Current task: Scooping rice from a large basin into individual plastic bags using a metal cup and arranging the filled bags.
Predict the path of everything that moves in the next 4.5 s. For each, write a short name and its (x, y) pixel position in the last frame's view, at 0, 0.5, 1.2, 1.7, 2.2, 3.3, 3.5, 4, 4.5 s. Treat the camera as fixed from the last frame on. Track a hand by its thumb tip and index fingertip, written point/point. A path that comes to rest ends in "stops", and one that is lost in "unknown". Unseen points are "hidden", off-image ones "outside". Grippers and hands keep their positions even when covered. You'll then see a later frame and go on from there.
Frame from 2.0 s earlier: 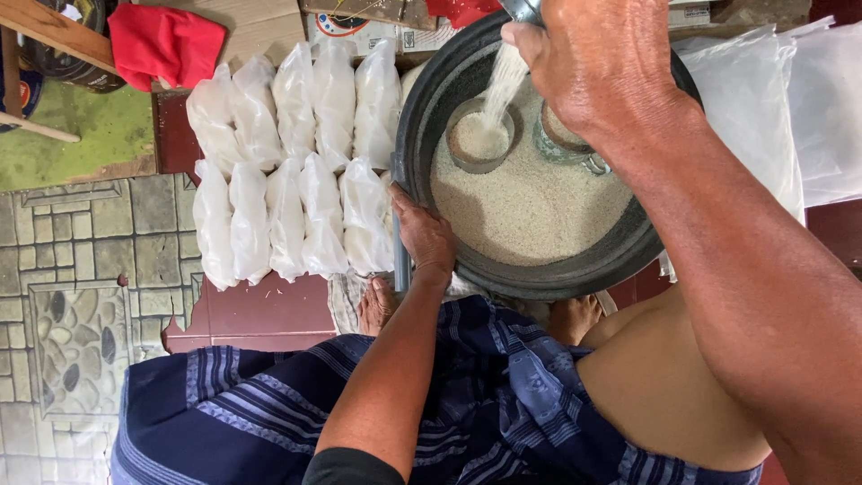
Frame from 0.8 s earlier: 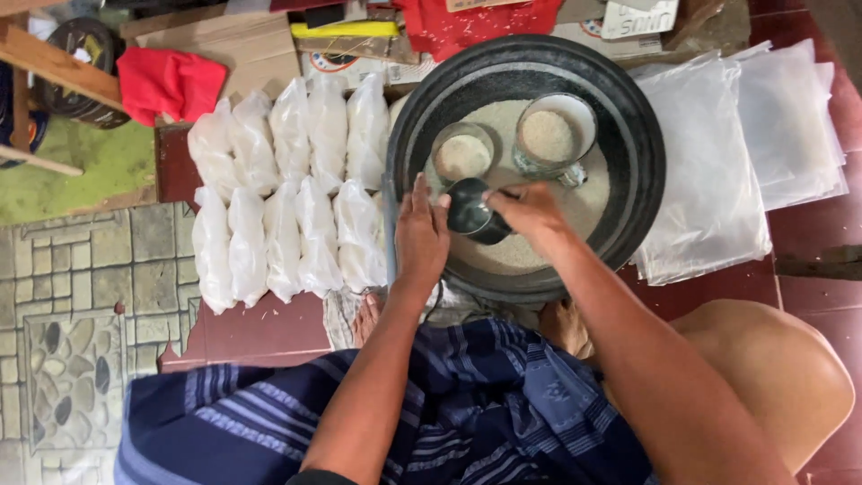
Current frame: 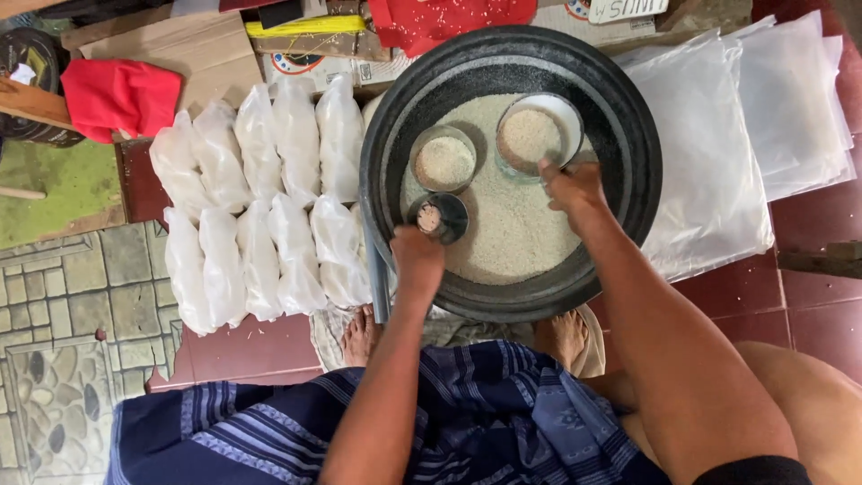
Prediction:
small steel measuring cup: (439, 218) (449, 213) (439, 222) (453, 218) (443, 226) (495, 242) (494, 249) stops
green and white enamel mug: (537, 137) (547, 106) (562, 149) (515, 226) (486, 267) (605, 301) (620, 418) hidden hidden
left hand: (429, 239)/(414, 237) (510, 243)/(497, 206) (487, 246)/(488, 213) (499, 251)/(492, 238) (456, 232)/(430, 228) (488, 248)/(478, 245) (467, 230)/(460, 221) (408, 247)/(358, 230) (401, 256)/(366, 234)
right hand: (545, 157)/(555, 172) (556, 128)/(571, 125) (563, 204)/(564, 213) (521, 261)/(529, 265) (557, 221)/(601, 233) (586, 214)/(618, 223) (578, 221)/(600, 210) (595, 211)/(614, 190) (581, 219)/(622, 218)

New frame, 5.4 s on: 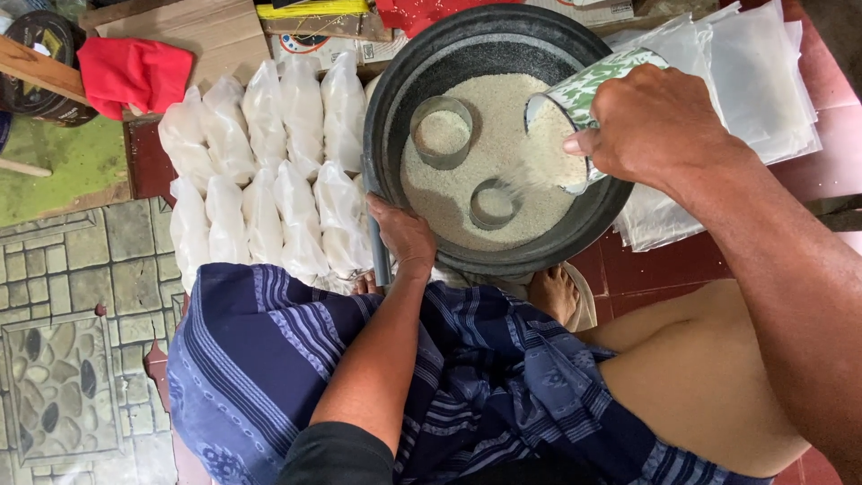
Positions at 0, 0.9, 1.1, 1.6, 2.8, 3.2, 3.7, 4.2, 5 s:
green and white enamel mug: (589, 121) (575, 121) (586, 116) (599, 104) (596, 85) (588, 86) (572, 96) (588, 90) (583, 88)
right hand: (576, 143)/(622, 143) (560, 159)/(608, 152) (565, 157)/(613, 146) (576, 148)/(620, 137) (563, 137)/(606, 131) (554, 141)/(596, 137) (554, 157)/(585, 151) (571, 145)/(594, 151) (576, 144)/(591, 151)

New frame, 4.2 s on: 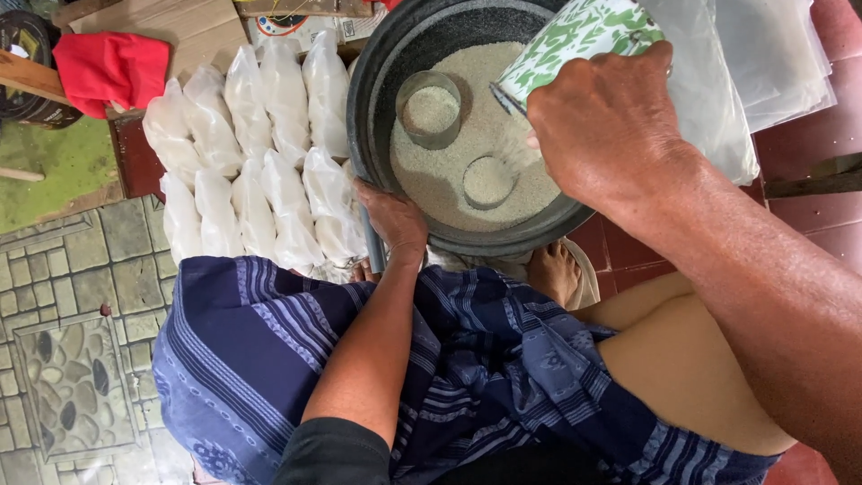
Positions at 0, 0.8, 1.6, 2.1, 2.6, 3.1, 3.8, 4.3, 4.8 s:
green and white enamel mug: (572, 59) (568, 57) (538, 84) (529, 81) (498, 67) stops
gray plastic pipe: (372, 229) (372, 229) (372, 229) (372, 229) (365, 191) (316, 216) (467, 165) (470, 152) (468, 170)
left hand: (390, 197)/(366, 176) (389, 196)/(364, 178) (395, 198)/(365, 177) (393, 201)/(353, 184) (371, 215)/(359, 209) (311, 236)/(311, 227) (457, 188)/(453, 163) (427, 194)/(423, 167) (428, 198)/(425, 166)
right hand: (558, 120)/(583, 125) (564, 119)/(580, 125) (564, 77)/(592, 93) (554, 65)/(560, 94) (530, 71)/(529, 90) (536, 47)/(537, 17) (517, 164)/(492, 150) (517, 160)/(496, 144) (519, 172)/(499, 157)

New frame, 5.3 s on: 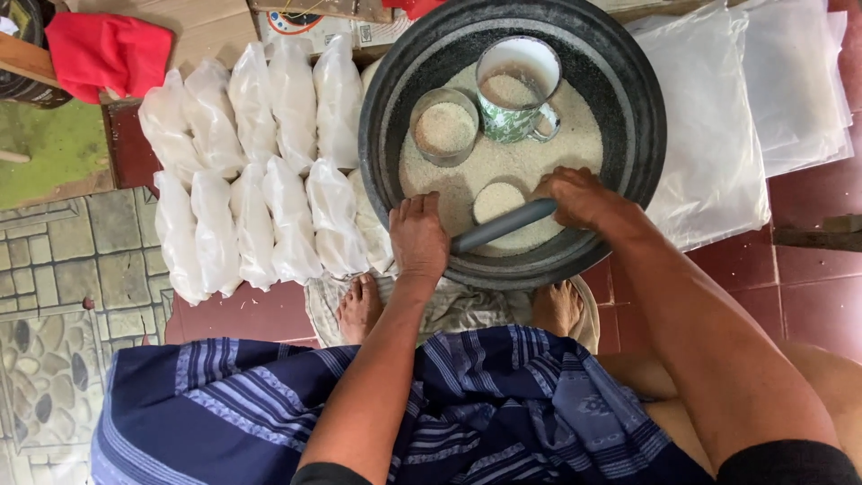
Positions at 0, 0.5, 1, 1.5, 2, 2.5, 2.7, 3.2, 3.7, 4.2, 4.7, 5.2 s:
small steel measuring cup: (500, 205) (500, 205) (500, 205) (490, 203) (481, 179) (482, 171) (496, 161) (511, 117) (511, 81) (503, 70) (503, 60) (506, 52)
gray plastic pipe: (501, 226) (434, 187) (369, 205) (358, 184) (359, 234) stops
left hand: (436, 219)/(436, 194) (441, 195)/(439, 160) (379, 230)/(361, 209) (375, 197)/(372, 182) (441, 166)/(456, 154) (439, 168)/(449, 162) (396, 176)/(382, 161) (390, 193)/(356, 165) (397, 207)/(355, 167) stops
right hand: (559, 214)/(546, 201) (492, 167)/(475, 154) (495, 229)/(512, 174) (488, 222)/(499, 177) (468, 213)/(493, 142) (504, 172)/(501, 160) (504, 157)/(521, 148) (524, 110)/(546, 95) (524, 79)/(542, 62) (512, 70)/(545, 26) (509, 56)/(543, 12) (502, 47)/(535, 2)

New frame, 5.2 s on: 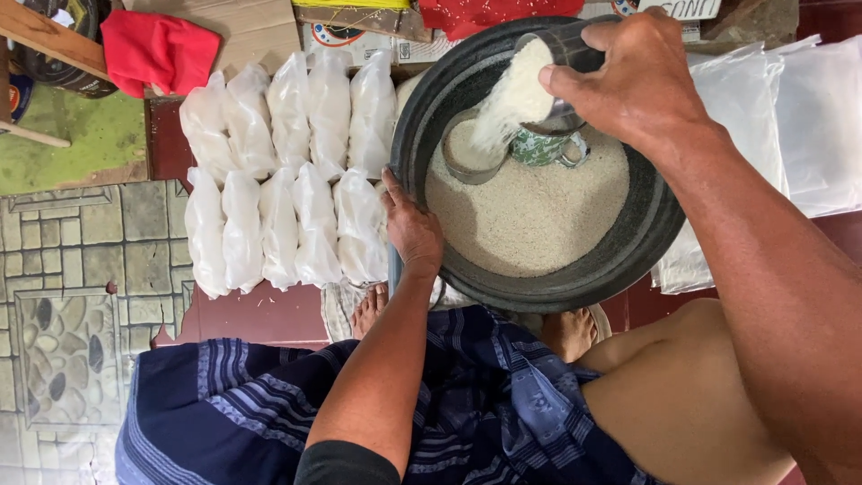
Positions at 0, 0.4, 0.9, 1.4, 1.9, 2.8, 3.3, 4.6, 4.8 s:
small steel measuring cup: (559, 78) (541, 74) (551, 51) (535, 52) (532, 47) (520, 48) (530, 49) (526, 50) (520, 51)
right hand: (555, 73)/(592, 31) (544, 70)/(563, 59) (548, 61)/(577, 19) (532, 68)/(554, 43) (530, 63)/(545, 33) (517, 67)/(534, 34) (526, 66)/(556, 40) (517, 68)/(549, 48) (508, 66)/(547, 45)

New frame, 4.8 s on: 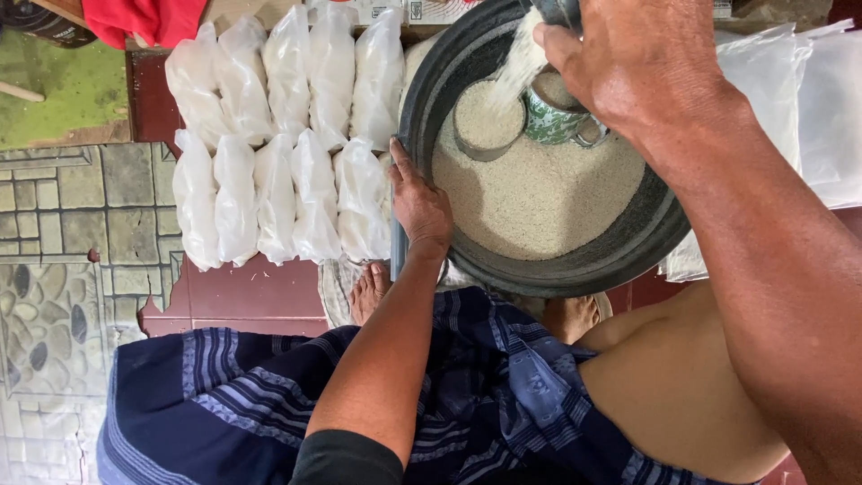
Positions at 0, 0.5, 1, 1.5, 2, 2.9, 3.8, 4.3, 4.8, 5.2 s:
small steel measuring cup: (555, 13) (552, 19) (538, 20) (555, 22) (587, 197) (608, 181) stops
gray plastic pipe: (397, 225) (397, 225) (397, 225) (397, 225) (397, 225) (386, 168) (479, 145) (525, 144) (467, 125) (351, 158)
left hand: (423, 191)/(390, 141) (422, 190)/(390, 142) (422, 190)/(390, 141) (425, 191)/(390, 140) (413, 174)/(398, 152) (404, 180)/(381, 151) (423, 181)/(397, 157) (423, 180)/(398, 154) (433, 171)/(403, 147) (367, 164)/(341, 147)
right hand: (539, 31)/(587, 8) (551, 50)/(595, 44) (539, 53)/(579, 48) (562, 52)/(596, 45) (607, 190)/(616, 191) (536, 174)/(529, 173) (484, 175)/(490, 166) (514, 168)/(536, 155) (468, 181)/(488, 151) (442, 203)/(409, 171)

